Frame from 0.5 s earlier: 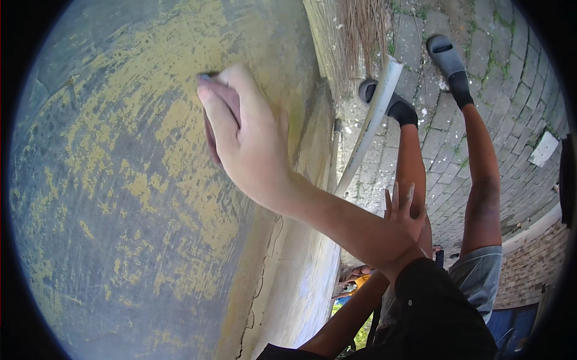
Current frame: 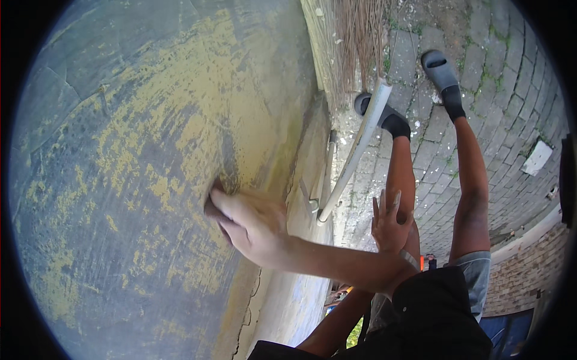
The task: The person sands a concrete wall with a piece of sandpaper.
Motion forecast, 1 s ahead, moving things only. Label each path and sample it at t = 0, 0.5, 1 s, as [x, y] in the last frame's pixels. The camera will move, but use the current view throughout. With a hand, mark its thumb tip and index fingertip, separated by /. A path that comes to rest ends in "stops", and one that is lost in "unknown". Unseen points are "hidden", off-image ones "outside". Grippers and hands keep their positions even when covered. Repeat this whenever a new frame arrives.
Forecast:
folded reddish-brown sandpaper: [216, 207] [240, 220] [223, 141]
right hand: [205, 206]/[206, 195] [229, 204]/[228, 195] [215, 182]/[213, 172]

